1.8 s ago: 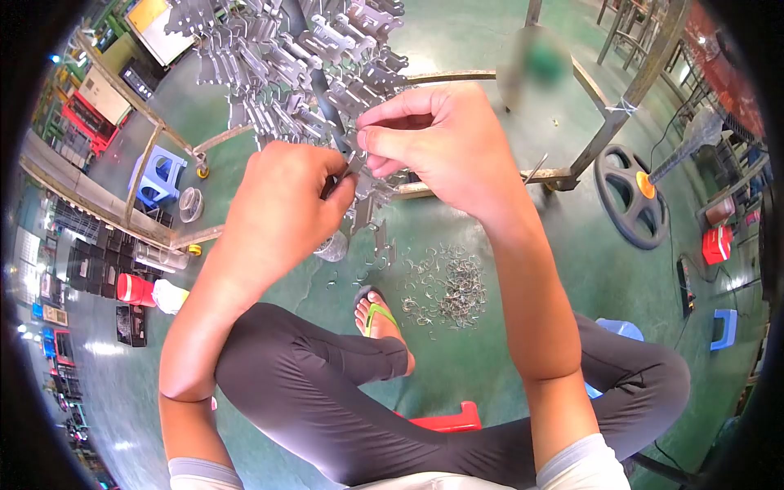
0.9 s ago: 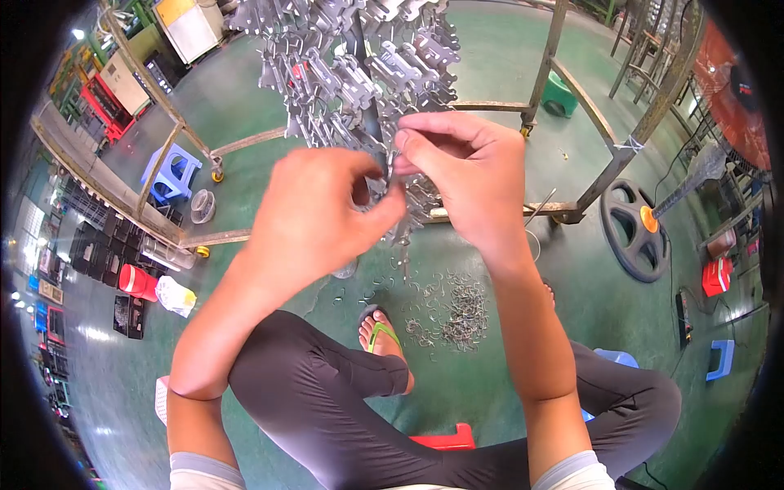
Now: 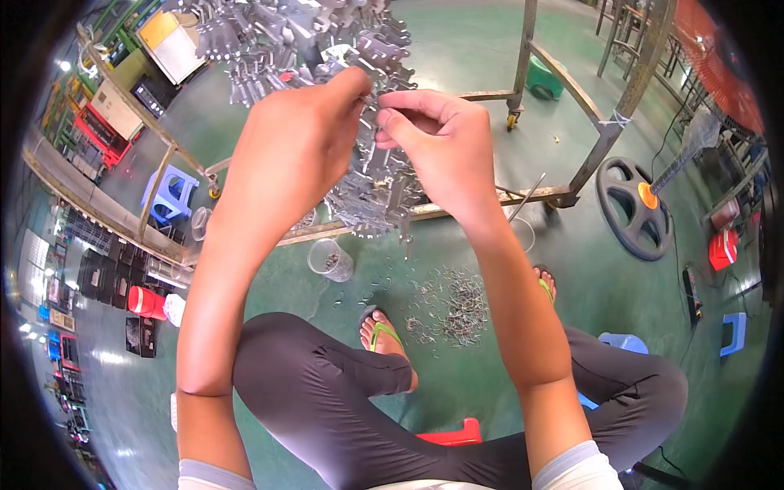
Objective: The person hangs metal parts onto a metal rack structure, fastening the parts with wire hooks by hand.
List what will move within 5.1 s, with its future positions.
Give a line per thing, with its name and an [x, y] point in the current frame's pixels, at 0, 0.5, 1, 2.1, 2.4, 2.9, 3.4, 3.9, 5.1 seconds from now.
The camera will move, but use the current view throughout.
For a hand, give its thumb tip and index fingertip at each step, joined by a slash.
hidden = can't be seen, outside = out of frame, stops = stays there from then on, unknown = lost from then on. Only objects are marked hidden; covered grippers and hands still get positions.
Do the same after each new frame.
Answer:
chain of hooked metal plates: [382, 165] [373, 165] [377, 177] [403, 224] [385, 221] [382, 224] [379, 223] [370, 231] [331, 158]
slotted silver metal plate: [365, 88] [334, 100] [339, 105] hidden hidden hidden hidden hidden hidden
left hand: [353, 113]/[357, 94] [336, 128]/[330, 123] [344, 123]/[337, 119] [353, 123]/[344, 120] [346, 122]/[337, 119] [345, 131]/[336, 124] [337, 135]/[331, 126] [328, 136]/[324, 126] [321, 133]/[299, 111]
right hand: [387, 113]/[380, 104] [376, 124]/[373, 109] [386, 134]/[381, 118] [472, 283]/[471, 280] [457, 290]/[454, 289] [447, 300]/[446, 297] [445, 304]/[445, 301] [439, 304]/[439, 301] [376, 76]/[371, 58]

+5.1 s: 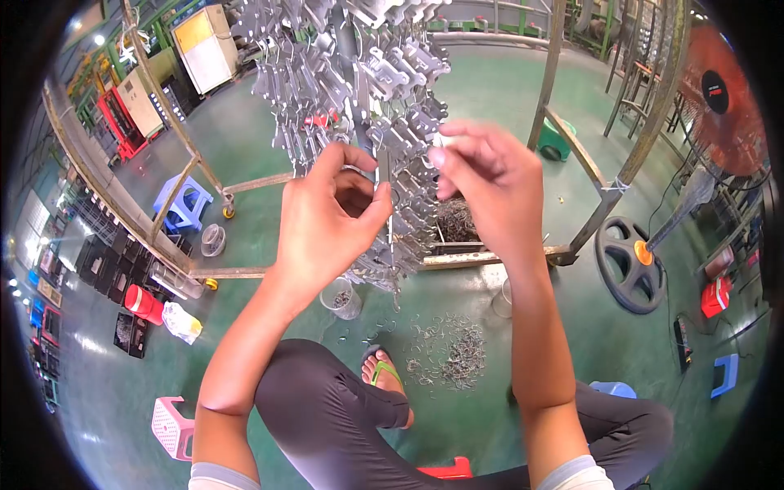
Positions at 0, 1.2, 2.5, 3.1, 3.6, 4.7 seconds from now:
chain of hooked metal plates: [390, 214] [377, 182] [355, 275] [362, 271] [397, 237] [402, 223]
left hand: [383, 191]/[367, 168] [351, 98]/[335, 132] [367, 247]/[349, 256] [374, 225]/[354, 230] [389, 209]/[371, 216] [388, 221]/[378, 218]
right hand: [439, 155]/[435, 136] [390, 132]/[391, 132] [397, 336]/[395, 329] [425, 313]/[424, 308] [440, 185]/[438, 173] [415, 176]/[412, 167]

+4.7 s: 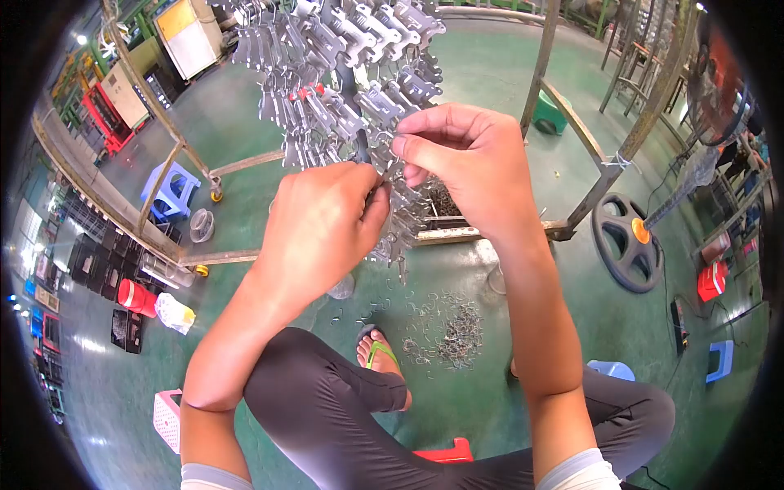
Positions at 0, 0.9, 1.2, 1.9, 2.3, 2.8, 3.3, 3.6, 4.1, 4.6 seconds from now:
chain of hooked metal plates: [392, 196] [448, 178] [460, 161] [430, 178] [398, 175] [390, 172] [375, 154] [363, 158] [377, 171] [419, 206]
slotted silver metal plate: hidden hidden hidden [406, 40] [413, 77] [404, 88] [386, 66] [382, 74] [376, 79] hidden
left hand: [375, 194]/[365, 191] [366, 53]/[375, 22] [400, 44]/[411, 6] [392, 71]/[389, 31] [388, 90]/[384, 72] [373, 91]/[365, 88] [350, 73]/[343, 73] [346, 77]/[341, 77] [340, 82]/[340, 81] [418, 119]/[413, 116]
right hand: [405, 143]/[401, 134] [455, 97]/[460, 89] [473, 78]/[473, 66] [434, 100]/[427, 91] [402, 127]/[395, 111] [401, 135]/[426, 94] [380, 124]/[383, 107] [376, 127]/[383, 109] [383, 120]/[386, 108] [445, 117]/[427, 106]

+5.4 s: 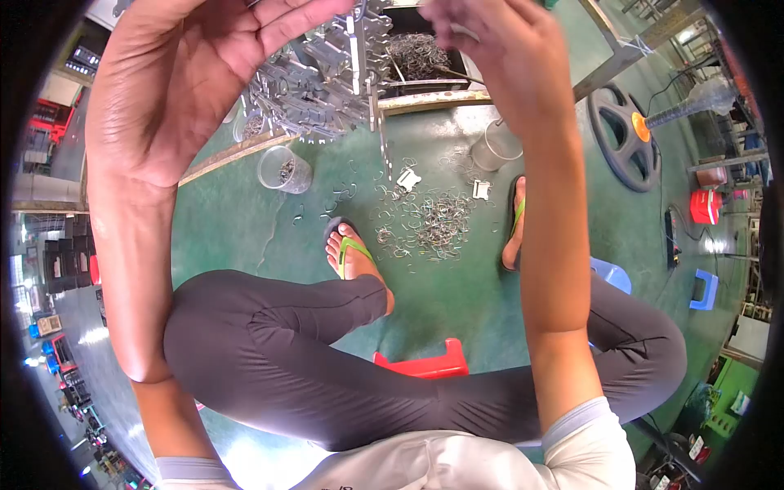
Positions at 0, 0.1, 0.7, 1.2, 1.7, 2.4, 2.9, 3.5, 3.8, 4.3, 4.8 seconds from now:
chain of hooked metal plates: [364, 67] [353, 67] [329, 13] [348, 15] [327, 20] [261, 19] [272, 21] [264, 29] [286, 21] [280, 22] [275, 24]
silver notched metal plate: [408, 179] [408, 179] [410, 162] [464, 92] outside hidden hidden hidden hidden hidden hidden
right hand: outside [453, 50]/[447, 63] [410, 161]/[410, 158] [475, 76]/[473, 68] unknown

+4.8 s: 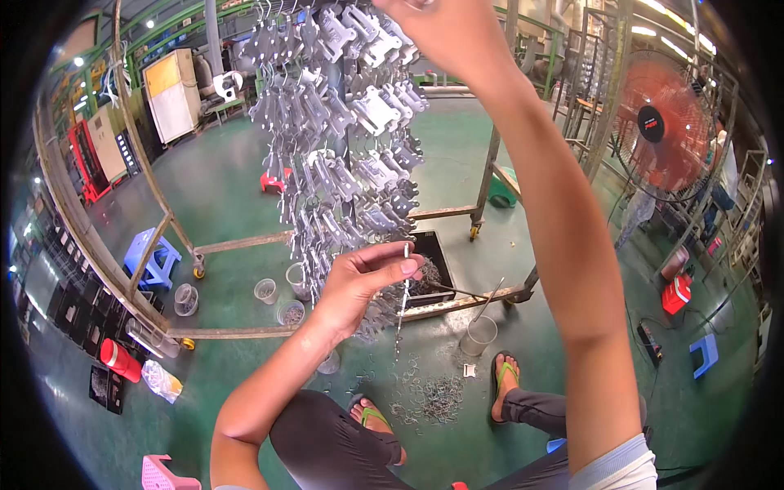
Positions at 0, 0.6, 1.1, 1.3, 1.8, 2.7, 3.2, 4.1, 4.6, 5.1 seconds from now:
chain of hooked metal plates: [402, 298] [408, 289] [395, 269] [385, 234] [390, 180] [386, 181] [389, 254] [399, 302] [376, 299] [369, 300]
left hand: [409, 266]/[411, 246] [405, 250]/[406, 230] [386, 222]/[391, 208] [373, 177]/[382, 175] [362, 93]/[382, 105] [378, 98]/[381, 108] [381, 141]/[369, 131] [386, 299]/[384, 295] [395, 321]/[390, 318] [389, 321]/[385, 315]
right hand: outside [351, 77]/[349, 86] [359, 79]/[357, 82] [381, 80]/[377, 83] [403, 69]/[397, 77] [382, 77]/[384, 81] [408, 313]/[420, 291] [405, 331]/[409, 331] [433, 344]/[436, 346] [469, 361]/[467, 366]

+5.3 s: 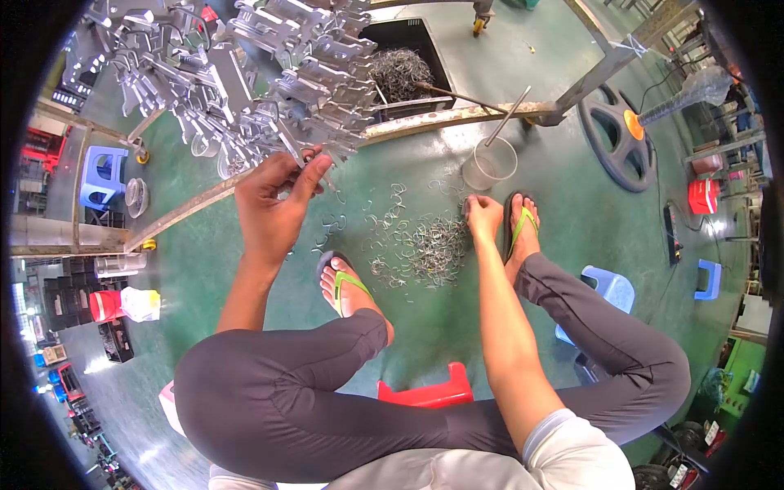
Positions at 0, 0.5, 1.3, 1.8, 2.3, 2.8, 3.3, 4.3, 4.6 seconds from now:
chain of hooked metal plates: [282, 132] [288, 138] [277, 142] [293, 132] [299, 114] [284, 145] [274, 151] [290, 161] [287, 162]
silver notched metal plate: [468, 208] [425, 190] [334, 178] [330, 166] [335, 161] [314, 166] [304, 173] [316, 184] [314, 184]
left hand: [325, 165]/[320, 153] [323, 168]/[318, 152] [314, 170]/[314, 161] [313, 174]/[311, 171] [340, 178]/[335, 173] [306, 167]/[298, 167] [299, 173]/[292, 166] [310, 181]/[305, 173] [308, 183]/[302, 173]
right hand: [471, 195]/[471, 199] [438, 184]/[434, 181] [346, 182]/[350, 178] [341, 184]/[344, 177] [352, 170]/[354, 158] [438, 227]/[444, 220] [406, 218]/[408, 217] [409, 211]/[411, 211] [408, 212]/[413, 210]

